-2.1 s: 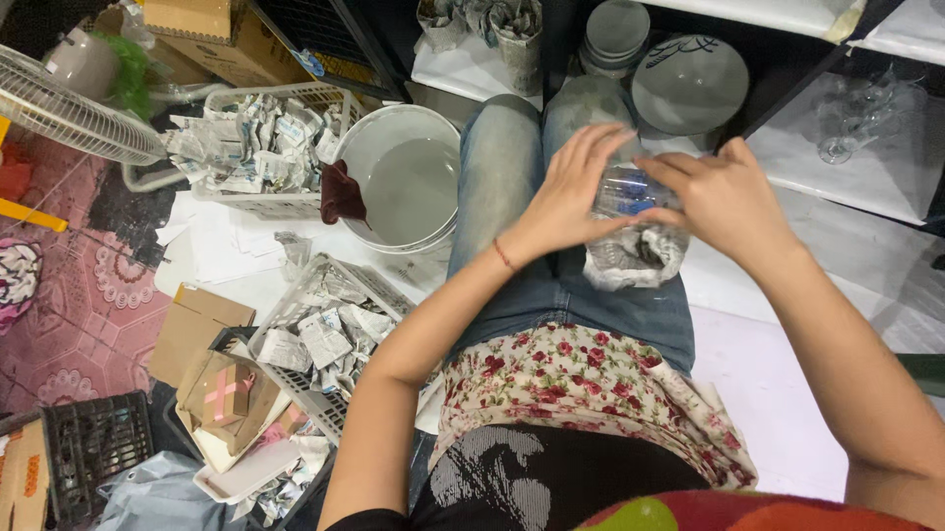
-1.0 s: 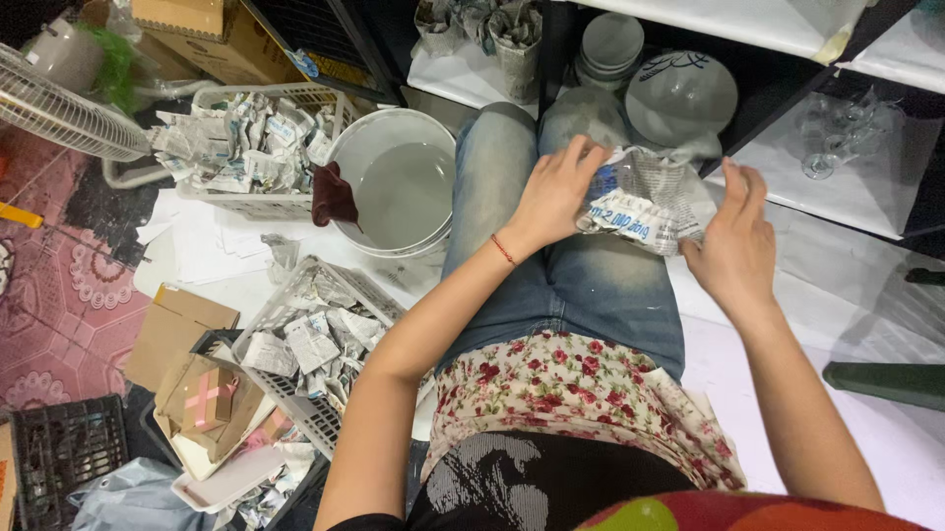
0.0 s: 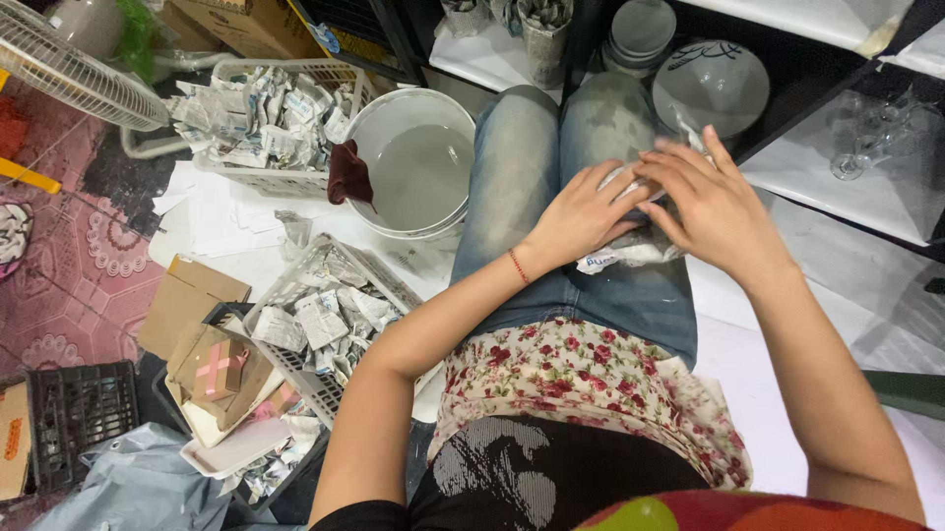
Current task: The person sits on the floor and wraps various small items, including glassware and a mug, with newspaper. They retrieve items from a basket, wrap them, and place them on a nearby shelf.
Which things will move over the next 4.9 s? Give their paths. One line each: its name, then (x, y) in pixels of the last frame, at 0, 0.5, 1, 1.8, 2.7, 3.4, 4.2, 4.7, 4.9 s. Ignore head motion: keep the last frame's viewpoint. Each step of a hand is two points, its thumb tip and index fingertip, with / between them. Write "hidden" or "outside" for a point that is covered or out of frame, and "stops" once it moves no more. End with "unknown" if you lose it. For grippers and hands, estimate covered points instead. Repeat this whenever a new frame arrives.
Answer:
newspaper wrapper with blue numbers: (635, 229) (634, 222) (645, 208) (646, 214) (644, 229) (653, 232) (646, 230) (650, 227) (642, 228)
left hand: (632, 226)/(645, 185) (634, 235)/(644, 202) (633, 221)/(649, 146) (624, 243)/(646, 176) (615, 262)/(638, 202) (655, 265)/(651, 200) (653, 266)/(643, 199) (652, 263)/(639, 197) (650, 261)/(634, 194)
right hand: (644, 205)/(645, 166) (650, 224)/(664, 186) (655, 231)/(669, 217) (653, 245)/(665, 198) (643, 272)/(642, 224) (670, 262)/(665, 245) (650, 257)/(654, 241) (680, 222)/(695, 198) (661, 236)/(676, 227)

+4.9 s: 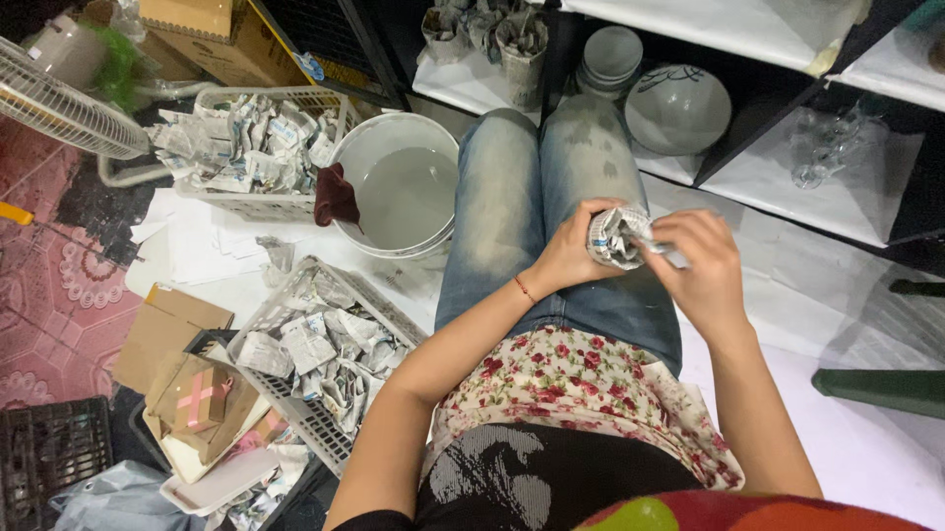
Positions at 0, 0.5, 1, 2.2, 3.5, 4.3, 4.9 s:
newspaper wrapper with blue numbers: (620, 237) (614, 241) (587, 211) (667, 82) (475, 67) (434, 89) hidden
left hand: (629, 270)/(611, 207) (628, 272)/(613, 210) (612, 239)/(576, 184) (664, 145)/(645, 53) (491, 97)/(461, 68) (442, 177)/(424, 161) (355, 331)/(325, 348)
right hand: (638, 244)/(651, 235) (619, 238)/(633, 225) (584, 250)/(599, 206) (637, 126)/(744, 21) (482, 91)/(499, 63) (427, 169)/(422, 166) (389, 333)/(382, 322)

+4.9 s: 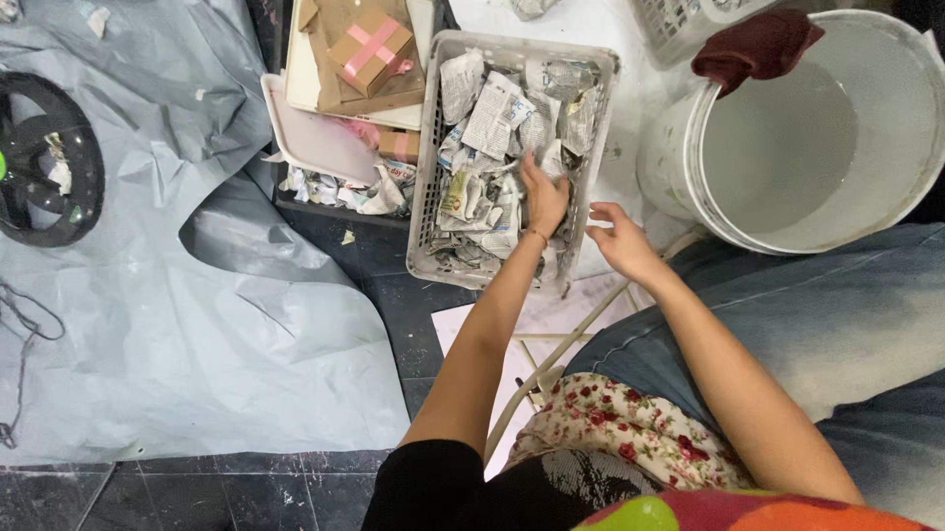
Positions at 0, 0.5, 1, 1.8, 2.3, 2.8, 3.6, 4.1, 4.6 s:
newspaper sheet with round blue logo: hidden hidden hidden (549, 139) (532, 179) (569, 201) (558, 210) (584, 225) (811, 374)
left hand: (563, 172)/(526, 146) (507, 183)/(497, 170) (554, 220)/(536, 206) (533, 244)/(529, 196) (502, 194)/(504, 195) (521, 214)/(506, 180) (494, 198)/(479, 181) (532, 218)/(526, 186) (714, 306)/(730, 213)
right hand: (591, 230)/(596, 208) (594, 238)/(595, 216) (597, 237)/(597, 213) (601, 241)/(601, 219) (582, 237)/(592, 212) (594, 202)/(579, 206) (585, 208)/(595, 202) (597, 251)/(603, 198) (854, 451)/(886, 391)

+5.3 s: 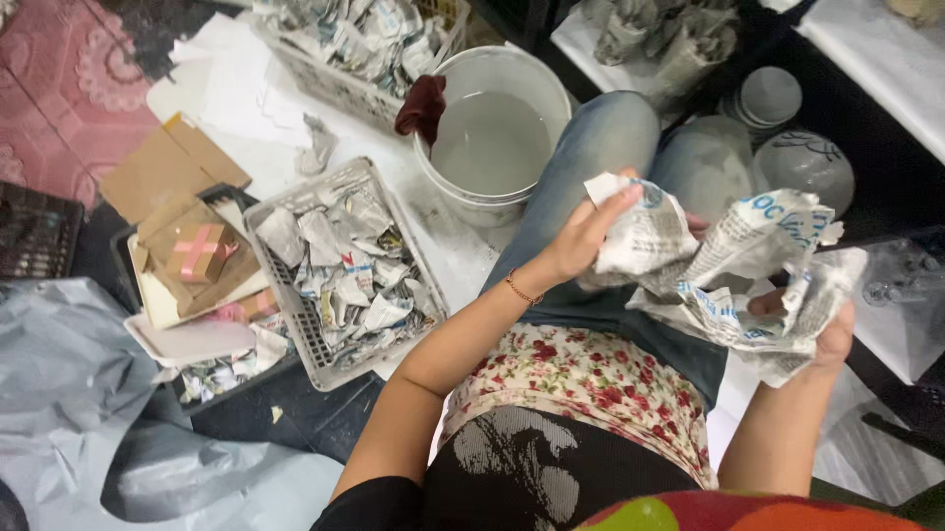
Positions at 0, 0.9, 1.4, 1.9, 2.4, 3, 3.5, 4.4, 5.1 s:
newspaper sheet with round blue logo: (723, 273) (721, 245) (712, 230) (675, 197) (708, 171) (712, 176) (747, 212) (731, 227) (716, 215)
left hand: (631, 195)/(660, 206) (664, 124)/(650, 106) (688, 155)/(696, 101) (680, 169)/(691, 108) (627, 132)/(606, 64) (632, 161)/(645, 155) (654, 210)/(685, 187) (677, 272)/(701, 252) (660, 232)/(664, 217)
right hand: (821, 330)/(797, 293) (800, 239)/(770, 220) (778, 229)/(750, 205) (723, 222)/(732, 198) (747, 213)/(787, 186) (770, 212)/(834, 181) (805, 231)/(799, 220) (730, 294)/(756, 268) (730, 287)/(746, 277)

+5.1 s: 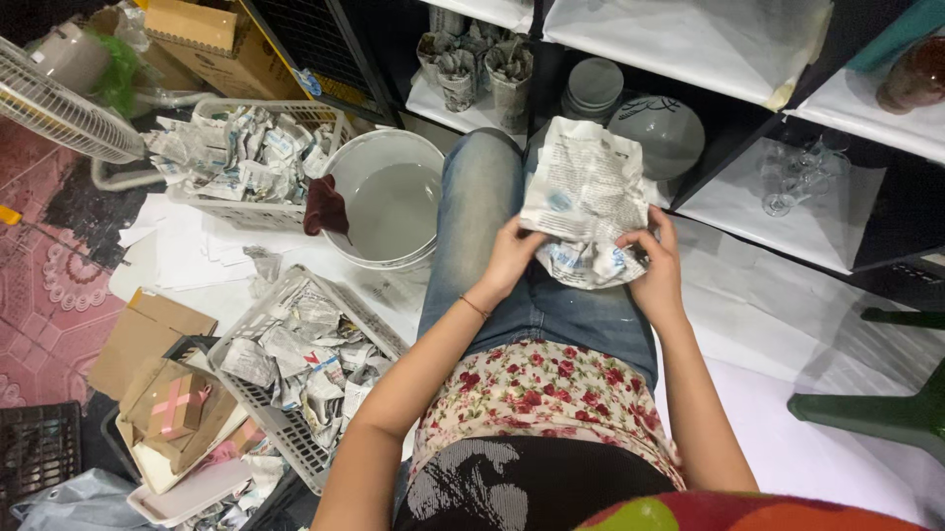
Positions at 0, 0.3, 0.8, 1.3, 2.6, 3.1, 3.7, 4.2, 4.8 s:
newspaper sheet with round blue logo: (588, 199) (587, 202) (704, 215) (792, 243) (874, 171) (820, 207) (820, 211) (815, 178) (643, 254)
teal plastic mug: (890, 41) (890, 41) (890, 41) (890, 41) (890, 41) (890, 41) (864, 61) outside (680, 207)
brown glazed cup: (912, 77) (912, 77) (912, 77) (912, 77) outside outside outside hidden hidden
left hand: (547, 233)/(547, 219) (540, 237)/(547, 227) (648, 221)/(643, 201) (723, 182)/(731, 151) (823, 162)/(899, 117) (882, 160)/(921, 92) (883, 143)/(885, 108) (822, 205)/(839, 202) (623, 318)/(632, 317)
right hand: (616, 258)/(621, 245) (618, 250)/(626, 238) (741, 257)/(730, 249) (877, 275)/(855, 257) (943, 113)/outside outside (934, 55)/outside outside (717, 248)/(728, 238)

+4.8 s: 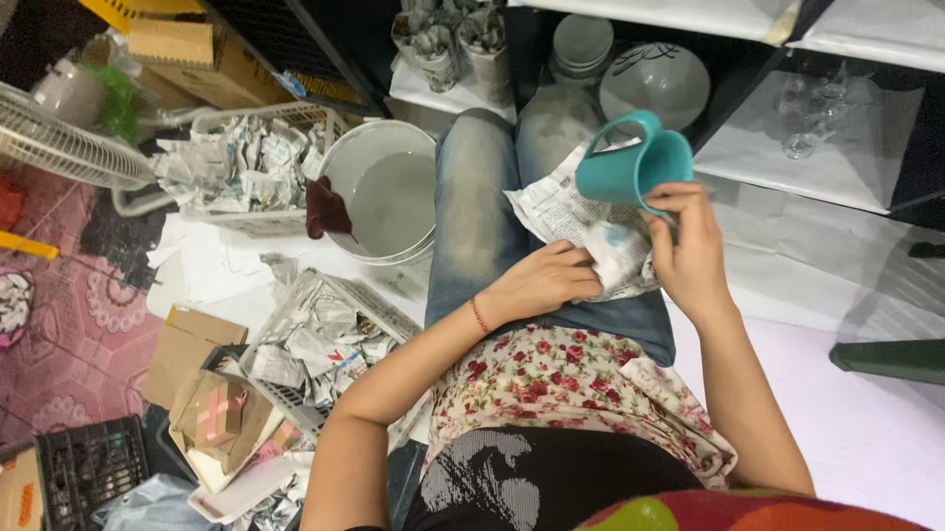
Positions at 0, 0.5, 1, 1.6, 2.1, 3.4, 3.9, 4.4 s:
newspaper sheet with round blue logo: (591, 229) (584, 252) (584, 264) (568, 201) (575, 257) (565, 251) (566, 253) (567, 246)
teal plastic mug: (635, 170) (597, 204) (588, 218) (589, 237) (580, 213) (570, 191) (579, 205) (575, 227)
left hand: (578, 297)/(587, 294) (541, 261)/(530, 268) (529, 236)/(519, 183) (525, 181)/(524, 174) (548, 184)/(529, 139) (550, 231)/(577, 155) (549, 233)/(583, 178) (559, 204)/(560, 167)
right hand: (653, 215)/(660, 205) (623, 229)/(634, 228) (616, 226)/(623, 229) (613, 247)/(613, 251) (606, 234)/(606, 236) (576, 223)/(624, 150) (571, 238)/(585, 180) (607, 240)/(585, 206)

